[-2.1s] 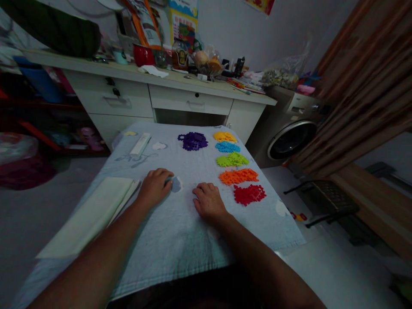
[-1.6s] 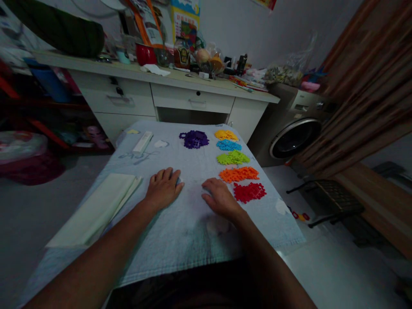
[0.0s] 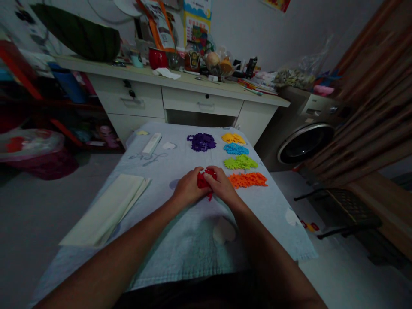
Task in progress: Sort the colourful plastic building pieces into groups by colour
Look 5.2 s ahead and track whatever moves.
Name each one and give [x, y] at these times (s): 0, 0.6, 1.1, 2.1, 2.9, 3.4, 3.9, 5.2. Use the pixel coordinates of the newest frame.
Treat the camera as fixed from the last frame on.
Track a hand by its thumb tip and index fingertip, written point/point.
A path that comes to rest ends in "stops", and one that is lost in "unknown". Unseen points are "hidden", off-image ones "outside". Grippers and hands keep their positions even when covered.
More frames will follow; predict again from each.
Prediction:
red plastic building pieces: [205, 179] [200, 176] [192, 175] [203, 177] [201, 173] [195, 174] stops
orange plastic building pieces: [248, 180] [243, 180] [240, 181] [203, 170] [210, 184] stops
lime green plastic building pieces: [241, 163] [241, 163] [241, 163] [241, 163] [241, 163] [237, 164] [229, 164] [196, 179]
light blue plastic building pieces: [236, 149] [236, 149] [236, 149] [236, 149] [236, 149] [236, 149] [236, 149] [227, 150]
white remote control: [152, 144] [152, 144] [152, 144] [152, 144] [152, 144] [152, 144] [154, 142] [166, 150]
left hand: [209, 188]/[206, 171] [194, 174]/[189, 162] [217, 195]/[218, 180] [194, 173]/[189, 156] [188, 174]/[190, 166] [186, 175]/[184, 169] [162, 150]/[151, 142] [166, 152]/[169, 148]
right hand: [206, 176]/[206, 170] [254, 165]/[253, 164] [244, 176]/[251, 171] [210, 165]/[214, 156] [214, 184]/[212, 175] [245, 155]/[249, 156] [218, 168]/[222, 158] [229, 149]/[232, 150]

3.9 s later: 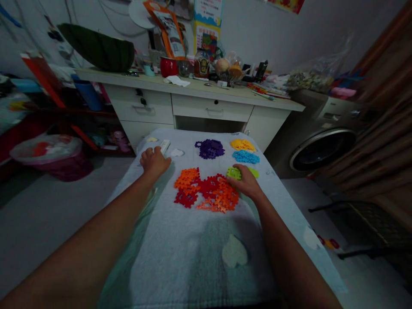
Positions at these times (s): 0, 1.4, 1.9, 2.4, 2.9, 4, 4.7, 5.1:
lime green plastic building pieces: [239, 173] [203, 189] stops
light blue plastic building pieces: [246, 158] [236, 157] [226, 163] [230, 163] [230, 163] [228, 164] stops
white remote control: [162, 149] [174, 158] [174, 161] [175, 159] [175, 160] hidden [156, 148] [168, 149]
left hand: [170, 158]/[160, 149] [174, 161]/[178, 156] [178, 164]/[178, 159] stops
right hand: [228, 178]/[232, 167] [239, 156]/[241, 157] [235, 159]/[236, 159] [243, 161]/[242, 160] [250, 160]/[249, 159] [234, 166]/[231, 166] [240, 160]/[241, 156] [232, 160]/[233, 158]

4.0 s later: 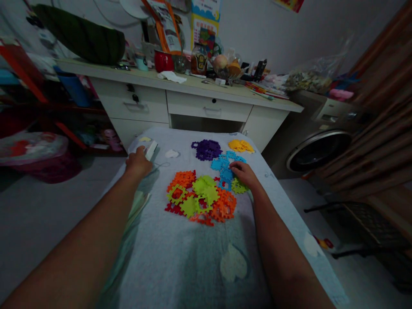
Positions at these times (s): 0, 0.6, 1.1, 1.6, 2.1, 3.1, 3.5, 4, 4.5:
white remote control: hidden [149, 149] [161, 151] [168, 155] [174, 156] [156, 144] [151, 148] [154, 146] [144, 152]
right hand: [232, 169]/[229, 168] [238, 162]/[239, 158] [229, 162]/[231, 159] [231, 165]/[231, 161] [232, 165]/[231, 161] [237, 162]/[238, 157] [229, 165]/[228, 160] [228, 159]/[225, 159] unknown

